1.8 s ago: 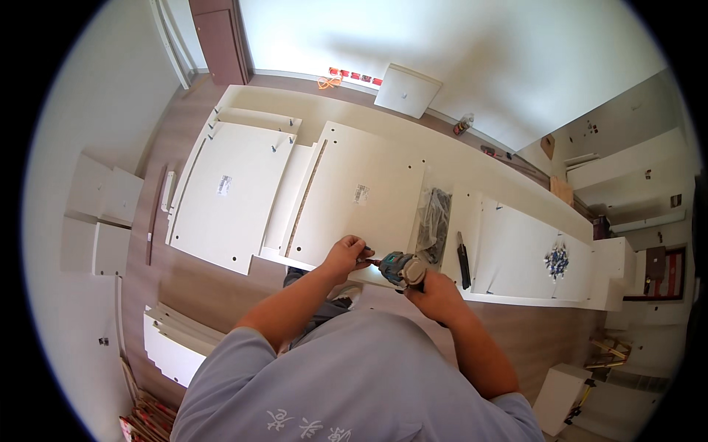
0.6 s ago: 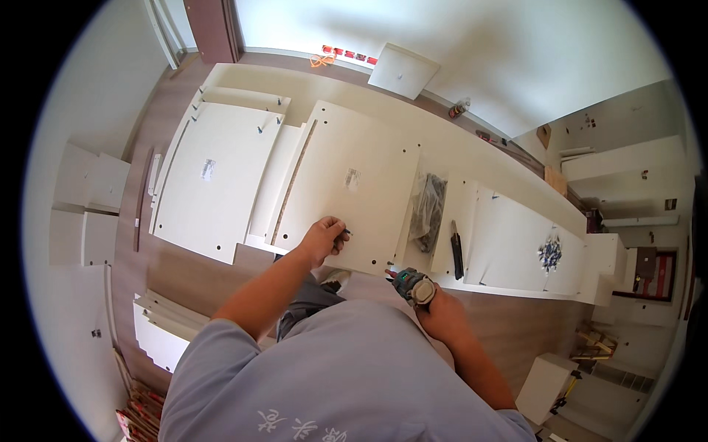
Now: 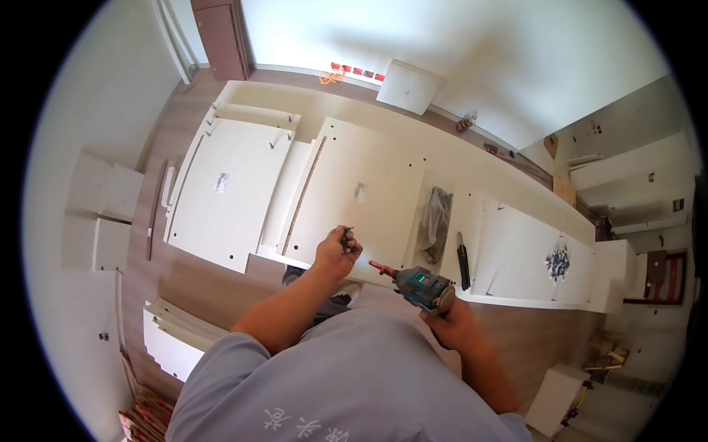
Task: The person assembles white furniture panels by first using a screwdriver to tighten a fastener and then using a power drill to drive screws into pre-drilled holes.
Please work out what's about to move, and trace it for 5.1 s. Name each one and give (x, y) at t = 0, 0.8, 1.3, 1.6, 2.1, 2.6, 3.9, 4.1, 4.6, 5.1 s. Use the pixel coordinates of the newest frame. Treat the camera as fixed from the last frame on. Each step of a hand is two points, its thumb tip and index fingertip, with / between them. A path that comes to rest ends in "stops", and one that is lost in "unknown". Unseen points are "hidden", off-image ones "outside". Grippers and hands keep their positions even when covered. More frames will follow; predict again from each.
teal cordless drill with red bit: (423, 290) (414, 237) (446, 161) (434, 151) (440, 150) (412, 251) (459, 175) (459, 157) (452, 144) (456, 141)
handful of connector screws: (346, 241) (352, 225) (351, 226) (350, 227) (346, 224) (350, 224) (341, 225) stops
left hand: (341, 226)/(345, 229) (342, 215)/(347, 218) (345, 213)/(348, 219) (346, 215)/(349, 220) (338, 212)/(344, 216) (341, 211)/(349, 213) (339, 210)/(340, 218) (341, 211)/(342, 219) (341, 211)/(343, 218) (344, 216)/(345, 223)
right hand: (423, 314)/(426, 301) (412, 257)/(416, 252) (443, 177)/(450, 175) (437, 169)/(442, 168) (442, 173)/(448, 169) (407, 275)/(405, 266) (450, 189)/(453, 189) (454, 173)/(459, 174) (451, 162)/(453, 165) (449, 158)/(452, 158)

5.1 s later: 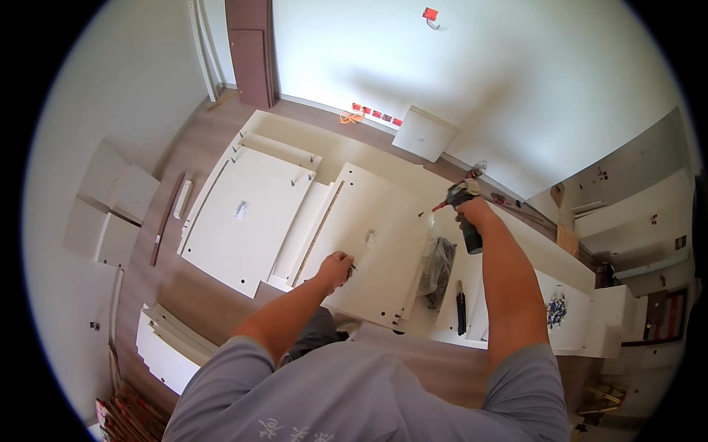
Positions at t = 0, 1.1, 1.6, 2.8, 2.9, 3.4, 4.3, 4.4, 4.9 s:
teal cordless drill with red bit: (464, 194) (468, 214) (409, 222) (369, 172) (371, 170) (366, 169) (419, 184) (455, 228) (513, 317)
handful of connector screws: (351, 269) (330, 237) (340, 208) hidden hidden hidden hidden hidden hidden
left hand: (353, 257)/(353, 264) (331, 228)/(331, 235) (344, 199)/(342, 205) (364, 267)/(361, 262) (366, 268)/(363, 263) (365, 277)/(361, 272) (353, 266)/(351, 264) (348, 263)/(347, 261) (344, 256)/(338, 259)
right hand: (456, 211)/(458, 211) (472, 244)/(475, 235) (414, 261)/(409, 253) (386, 205)/(398, 197) (386, 203)/(399, 196) (378, 201)/(393, 194) (421, 219)/(427, 204) (450, 254)/(457, 233) (500, 328)/(508, 312)

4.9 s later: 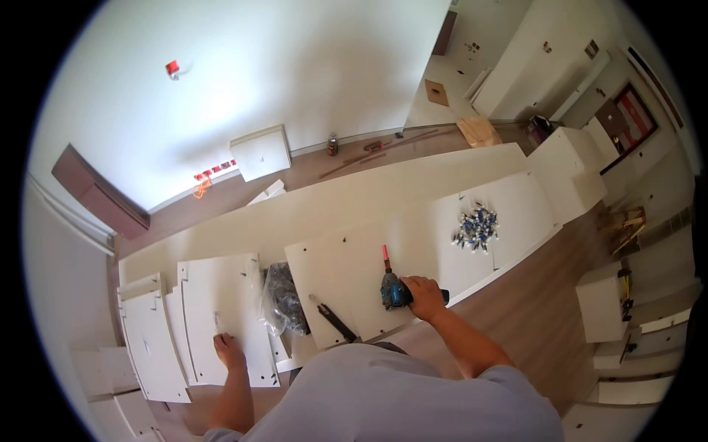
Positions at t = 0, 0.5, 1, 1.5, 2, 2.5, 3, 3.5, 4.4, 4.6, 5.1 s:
handful of connector screws: hidden (242, 362) (263, 357) (282, 327) (327, 311) (323, 317) (323, 318) (345, 323) (344, 321) (345, 322) (349, 323)
left hand: (223, 334)/(225, 337) (230, 351)/(234, 353) (254, 349)/(257, 352) (272, 315)/(276, 318) (316, 291)/(328, 294) (326, 311)/(328, 305) (325, 317)/(327, 302) (348, 325)/(357, 292) (355, 316)/(355, 318) (356, 317)/(355, 320) (361, 323)/(359, 319)
right hand: (410, 298)/(403, 278) (447, 242)/(459, 241) (443, 239)/(453, 239) (423, 251)/(425, 251) (352, 302)/(350, 294) (431, 250)/(433, 249) (460, 243)/(463, 245) (376, 306)/(369, 300) (366, 315)/(364, 307) (367, 317)/(364, 308) (359, 306)/(368, 319)

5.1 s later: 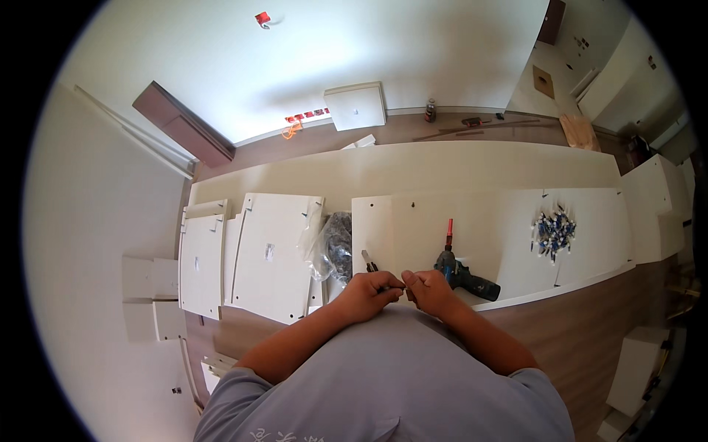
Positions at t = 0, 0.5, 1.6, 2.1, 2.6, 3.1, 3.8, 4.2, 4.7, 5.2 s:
teal cordless drill with red bit: (452, 270) (452, 270) (445, 273) (451, 268) (322, 280) (301, 260) (251, 182) (240, 181) (239, 178) (450, 292)
handful of connector screws: (387, 290) (378, 284) (371, 281) (312, 283) (288, 274) (288, 270) (284, 266) (283, 268) (278, 261) (320, 297)
connector screw with white tip: (403, 286) (396, 280) (389, 275) (319, 267) (293, 260) (287, 252) (251, 200) stops
left hand: (398, 293)/(399, 289) (391, 286)/(390, 283) (380, 278)/(382, 278) (310, 270)/(315, 269) (283, 261)/(289, 255) (281, 253)/(290, 249) (283, 263)/(288, 260) (283, 266)/(286, 262) (279, 258)/(283, 257) (313, 285)/(318, 278)
right hand: (403, 276)/(409, 292) (400, 277)/(401, 278) (448, 262)/(452, 264) (458, 283)/(459, 254) (329, 305)/(322, 290) (306, 283)/(308, 276) (259, 193)/(269, 187) (248, 192)/(260, 186) (250, 192)/(258, 189) (453, 313)/(446, 301)

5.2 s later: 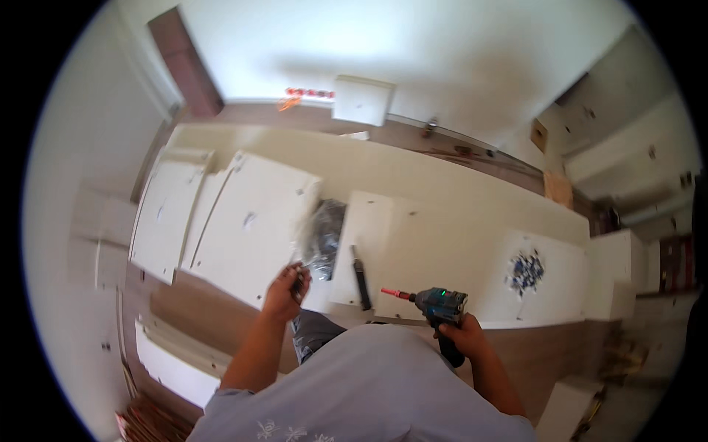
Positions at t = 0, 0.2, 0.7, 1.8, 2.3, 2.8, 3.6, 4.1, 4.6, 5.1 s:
teal cordless drill with red bit: (440, 306) (473, 325) (476, 319) (364, 291) (368, 271) (356, 246) (340, 209) (320, 174) (319, 179) (307, 201)
white grooved panel with label: (251, 223) (251, 223) (251, 223) (251, 223) (243, 215) (161, 262) (170, 238) (175, 236) (157, 234) (157, 234)
handful of connector screws: (298, 285) (374, 294) (402, 293) (244, 310) hidden hidden hidden hidden (208, 277) (255, 262)
connector screw with white tip: (240, 157) (240, 157) (240, 157) (240, 157) (237, 156) (148, 192) (150, 184) (156, 180) (142, 182) (142, 182)
left hand: (293, 270)/(299, 265) (376, 279)/(383, 276) (404, 276)/(404, 277) (238, 282)/(245, 294) (215, 252)/(225, 260) (145, 315)/(155, 301) (156, 284)/(170, 292) (154, 281)/(167, 292) (202, 270)/(206, 266) (251, 249)/(255, 248)
right hand: (439, 326)/(432, 313) (469, 344)/(466, 332) (472, 339)/(469, 330) (361, 313)/(360, 297) (363, 292)/(364, 274) (351, 270)/(352, 250) (334, 227)/(336, 222) (320, 193)/(332, 189) (319, 196)/(326, 192) (307, 223)/(310, 213)

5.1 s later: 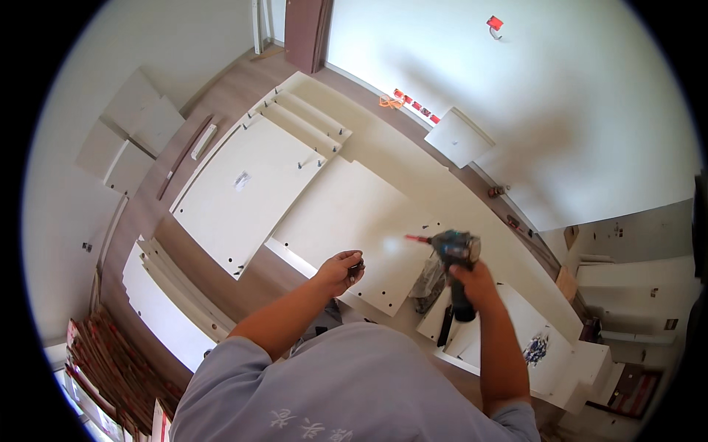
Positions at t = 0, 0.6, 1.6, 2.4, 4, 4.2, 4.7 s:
teal cordless drill with red bit: (456, 250) (436, 286) (465, 222) (470, 240) (415, 305) (416, 304) (415, 300)
handful of connector screws: (355, 269) (380, 276) (353, 270) (351, 272) hidden hidden hidden
left hand: (358, 255)/(359, 254) (382, 262)/(385, 261) (357, 262)/(358, 267) (353, 263)/(358, 268) (351, 264)/(356, 257) (356, 260)/(359, 260) (356, 256)/(358, 260)
right hand: (451, 269)/(450, 259) (431, 303)/(428, 292) (464, 237)/(467, 235) (465, 259)/(463, 252) (413, 324)/(421, 310) (411, 324)/(419, 311) (410, 319)/(420, 306)

